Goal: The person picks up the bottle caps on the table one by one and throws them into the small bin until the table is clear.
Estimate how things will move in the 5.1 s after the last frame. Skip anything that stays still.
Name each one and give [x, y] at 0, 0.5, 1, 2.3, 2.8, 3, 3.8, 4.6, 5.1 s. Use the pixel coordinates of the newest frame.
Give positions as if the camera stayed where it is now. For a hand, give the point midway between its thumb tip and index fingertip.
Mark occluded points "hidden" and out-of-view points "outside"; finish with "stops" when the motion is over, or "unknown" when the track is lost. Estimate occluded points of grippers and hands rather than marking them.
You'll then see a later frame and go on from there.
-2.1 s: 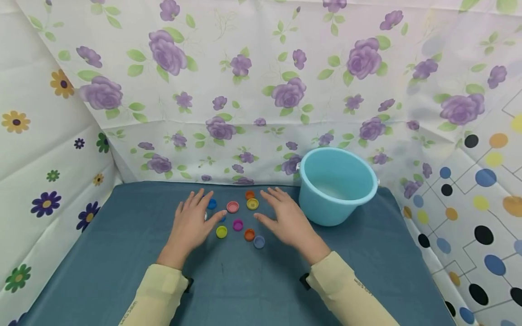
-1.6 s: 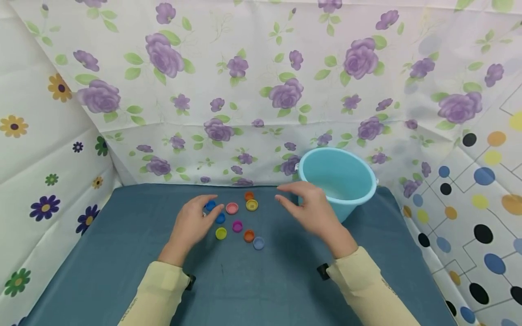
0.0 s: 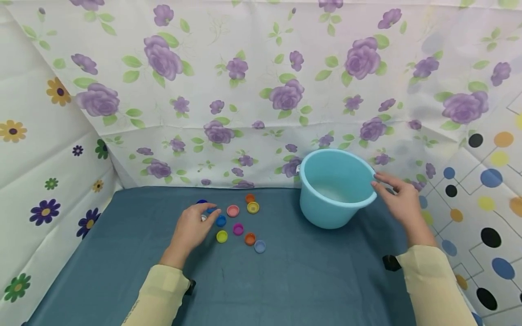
white bottle cap: [203, 217] [203, 217] [203, 217] [202, 219] [201, 219] [198, 218] [198, 211] [210, 188] [226, 172]
left hand: [218, 207] [209, 205] [196, 204] [200, 218] [200, 219] [198, 217] [198, 210] [211, 187] [228, 172]

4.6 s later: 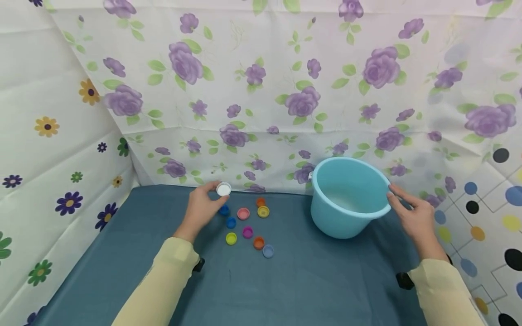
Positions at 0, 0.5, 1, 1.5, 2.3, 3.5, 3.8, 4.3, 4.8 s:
white bottle cap: [223, 189] [241, 174] [269, 167] [295, 166] [331, 175] hidden hidden hidden hidden
left hand: [224, 188] [241, 174] [269, 168] [293, 166] [328, 175] [339, 190] [338, 189] [326, 178] [270, 164]

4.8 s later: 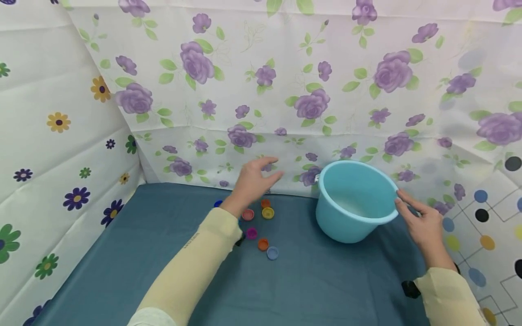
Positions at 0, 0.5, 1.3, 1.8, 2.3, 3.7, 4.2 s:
left hand: [278, 166] [229, 184] [217, 202] [220, 203] [220, 204] [212, 206] [211, 206]

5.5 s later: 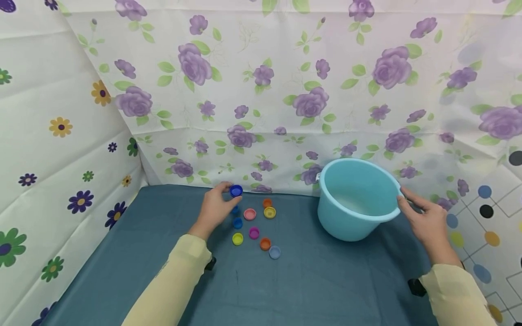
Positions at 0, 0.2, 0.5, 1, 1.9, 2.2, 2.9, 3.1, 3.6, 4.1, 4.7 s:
dark blue bottle cap: [236, 191] [242, 187] [255, 182] [274, 175] [310, 172] [321, 173] [345, 180] [350, 185] [353, 191] [347, 196] [341, 203]
left hand: [236, 190] [242, 187] [254, 182] [274, 176] [308, 172] [319, 172] [343, 180] [347, 185] [350, 190] [349, 190] [332, 181]

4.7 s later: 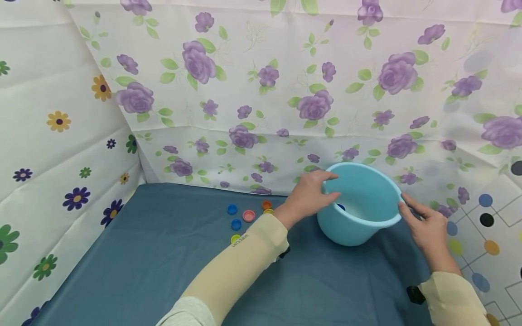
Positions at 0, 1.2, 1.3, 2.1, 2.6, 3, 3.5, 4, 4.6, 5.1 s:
lemon yellow bottle cap: [236, 238] [236, 238] [236, 238] [236, 238] [236, 238] [236, 238] [239, 241] [239, 241] [236, 231] [233, 223]
left hand: [334, 185] [251, 201] [247, 207] [234, 238] [234, 241] [235, 241] [237, 240] [236, 240] [234, 230] [231, 223]

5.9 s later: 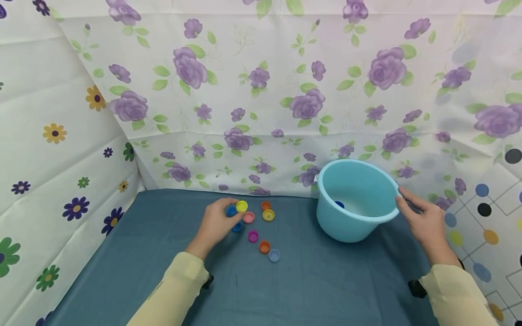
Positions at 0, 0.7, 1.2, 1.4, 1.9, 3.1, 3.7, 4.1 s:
lemon yellow bottle cap: [241, 206] [268, 190] [297, 180] [307, 178] [327, 176] [361, 193] hidden hidden
left hand: [240, 206] [266, 191] [294, 181] [303, 179] [322, 177] [355, 194] [353, 194] [348, 190]

